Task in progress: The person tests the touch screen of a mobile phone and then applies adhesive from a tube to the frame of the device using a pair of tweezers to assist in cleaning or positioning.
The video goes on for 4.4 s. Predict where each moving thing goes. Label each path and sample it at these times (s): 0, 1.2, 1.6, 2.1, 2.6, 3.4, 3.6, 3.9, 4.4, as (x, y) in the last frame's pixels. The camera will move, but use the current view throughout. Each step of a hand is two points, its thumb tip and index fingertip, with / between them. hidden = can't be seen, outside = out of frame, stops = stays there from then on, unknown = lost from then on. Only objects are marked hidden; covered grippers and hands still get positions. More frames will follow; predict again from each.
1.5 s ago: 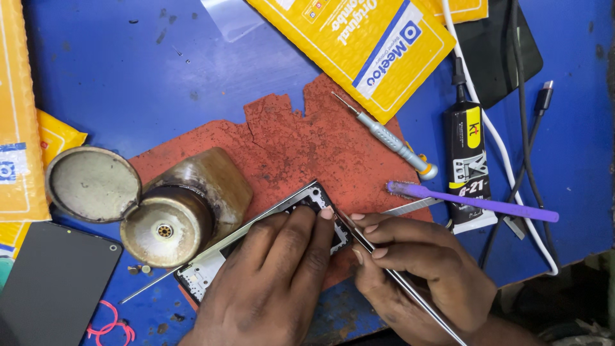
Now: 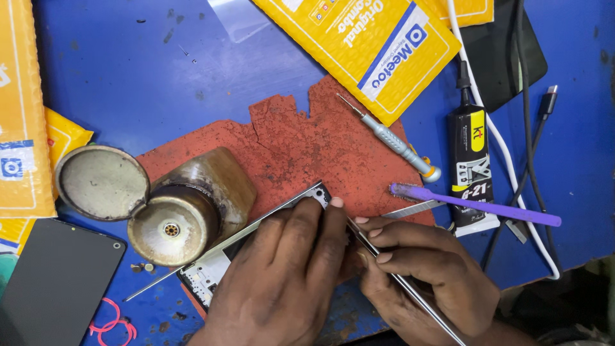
metal tweezers: (413, 292) (428, 286) (428, 285) (426, 288) (452, 260) (451, 251) (451, 250) (451, 252) (462, 254)
left hand: (329, 258)/(333, 200) (309, 274)/(317, 226) (307, 277)/(317, 226) (308, 278)/(322, 217) (318, 271)/(325, 216) (312, 273)/(324, 211) (312, 273)/(326, 209) (314, 268)/(329, 207) (316, 268)/(332, 204)
right hand: (359, 253)/(388, 253) (362, 243)/(393, 242) (362, 243)/(393, 241) (361, 250)/(394, 245) (379, 238)/(411, 228) (382, 231)/(411, 224) (383, 231)/(412, 224) (380, 233)/(409, 226) (389, 233)/(419, 223)

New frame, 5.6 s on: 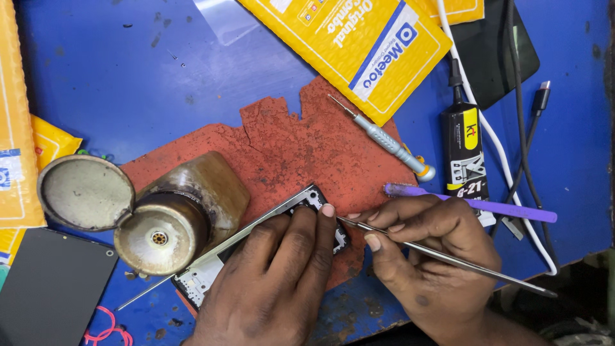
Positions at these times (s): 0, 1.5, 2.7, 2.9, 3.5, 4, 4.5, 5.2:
metal tweezers: (447, 258) (452, 262) (481, 275) (505, 273) (363, 258) (393, 249) (393, 249) hidden
black and white adhesive tube: (464, 163) (464, 163) (464, 163) (464, 163) (464, 163) (501, 116) outside outside
black tube cap: (455, 72) (455, 72) (455, 72) (455, 72) (455, 72) hidden hidden (264, 285)
left hand: (312, 267)/(324, 208) (310, 280)/(327, 222) (301, 281)/(317, 235) (305, 308)/(312, 300) outside outside outside outside
right hand: (372, 238)/(404, 228) (382, 241)/(410, 230) (415, 242)/(453, 237) (459, 256)/(501, 247) (408, 286)/(403, 273) (456, 129)/(532, 62) outside (329, 328)/(312, 317)

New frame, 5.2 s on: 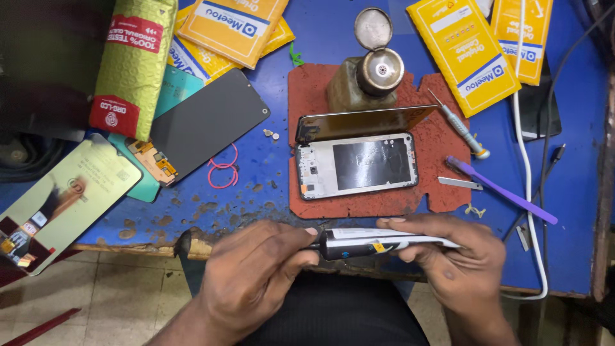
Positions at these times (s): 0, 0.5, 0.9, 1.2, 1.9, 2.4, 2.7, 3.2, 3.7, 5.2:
black and white adhesive tube: (380, 242) (407, 217) (388, 233) (390, 251) (412, 207) (372, 186) (362, 184) (363, 186) (362, 188) (367, 212)
black tube cap: (311, 244) (222, 214) (320, 228) (321, 256) hidden hidden hidden hidden hidden hidden
left hand: (319, 255)/(306, 234) (218, 218)/(229, 207) (308, 238)/(304, 230) (305, 267)/(297, 264) (213, 212)/(219, 230) (211, 173)/(208, 171) (216, 175)/(217, 175) (206, 176)/(209, 166) (214, 172)/(222, 170) (226, 174)/(224, 155)
right hand: (405, 243)/(401, 224) (420, 223)/(423, 201) (407, 234)/(408, 218) (413, 246)/(410, 235) (426, 216)/(424, 193) (384, 194)/(396, 178) (377, 188)/(383, 173) (374, 190)/(382, 176) (373, 191)/(381, 177) (380, 216)/(383, 199)

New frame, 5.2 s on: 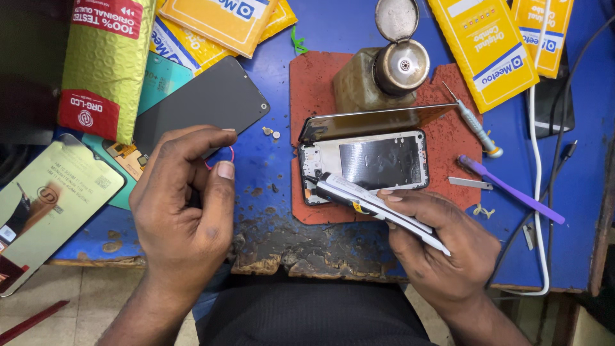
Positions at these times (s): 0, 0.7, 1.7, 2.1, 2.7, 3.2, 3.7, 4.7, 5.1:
black and white adhesive tube: (377, 209) (378, 218) (380, 228) (381, 228) (385, 229) (387, 208) (385, 199) (404, 188) (420, 186)
left hand: (225, 161)/(224, 140) (221, 154)/(221, 152) (218, 153)/(220, 151) (220, 154)/(219, 152) (218, 157)/(220, 153) (236, 170)/(232, 143) (266, 213)/(284, 174) (286, 223)/(306, 165) (294, 227)/(312, 169)
right hand: (391, 214)/(398, 197) (393, 222)/(401, 205) (393, 229)/(400, 215) (394, 228)/(401, 214) (396, 231)/(404, 216) (403, 214)/(401, 193) (408, 203)/(396, 179) (424, 196)/(411, 168) (441, 193)/(428, 165)

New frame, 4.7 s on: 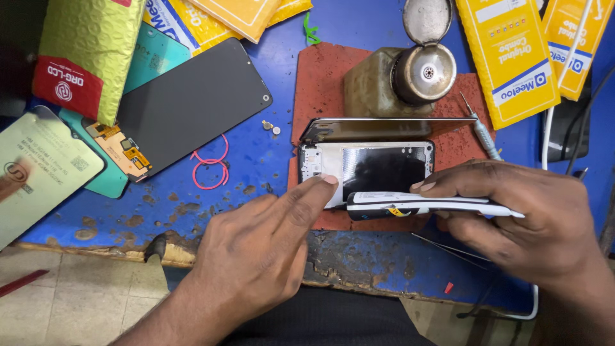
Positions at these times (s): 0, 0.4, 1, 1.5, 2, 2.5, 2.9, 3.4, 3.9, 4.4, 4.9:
black and white adhesive tube: (426, 206) (442, 205) (467, 199) (489, 197) (506, 197) (525, 194) (532, 190) (536, 181) (537, 174) (572, 174) (557, 203)
left hand: (296, 232)/(326, 173) (304, 236)/(332, 178) (321, 235)/(348, 186) (324, 229)/(351, 185) (324, 223)/(352, 180) (327, 220)/(353, 179) (326, 220)/(352, 178) (328, 222)/(355, 179) stops
right hand: (447, 216)/(437, 185) (464, 215)/(455, 184) (488, 211)/(478, 182) (508, 209)/(495, 179) (524, 212)/(515, 182) (542, 204)/(534, 180) (552, 200)/(536, 176) (552, 186)/(543, 165) (554, 180)/(543, 162) (568, 184)/(564, 169) (574, 199)/(614, 196)

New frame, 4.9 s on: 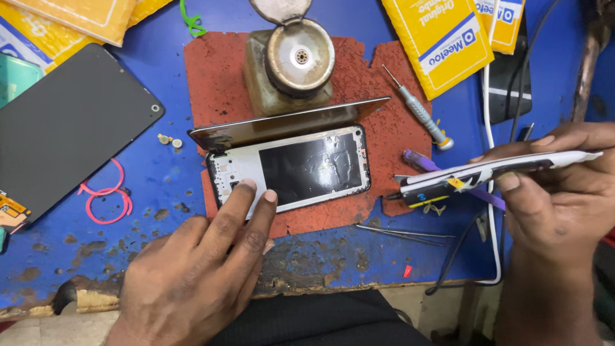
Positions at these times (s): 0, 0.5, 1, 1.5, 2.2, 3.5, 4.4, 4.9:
black and white adhesive tube: (490, 173) (479, 158) (480, 151) (483, 149) (481, 138) (481, 132) (483, 124) (479, 122)
right hand: (504, 167)/(543, 157) (494, 158)/(540, 143) (492, 151)/(539, 136) (497, 150)/(545, 135) (492, 137)/(540, 125) (495, 137)/(540, 124) (494, 122)/(539, 113) (492, 124)/(536, 112)

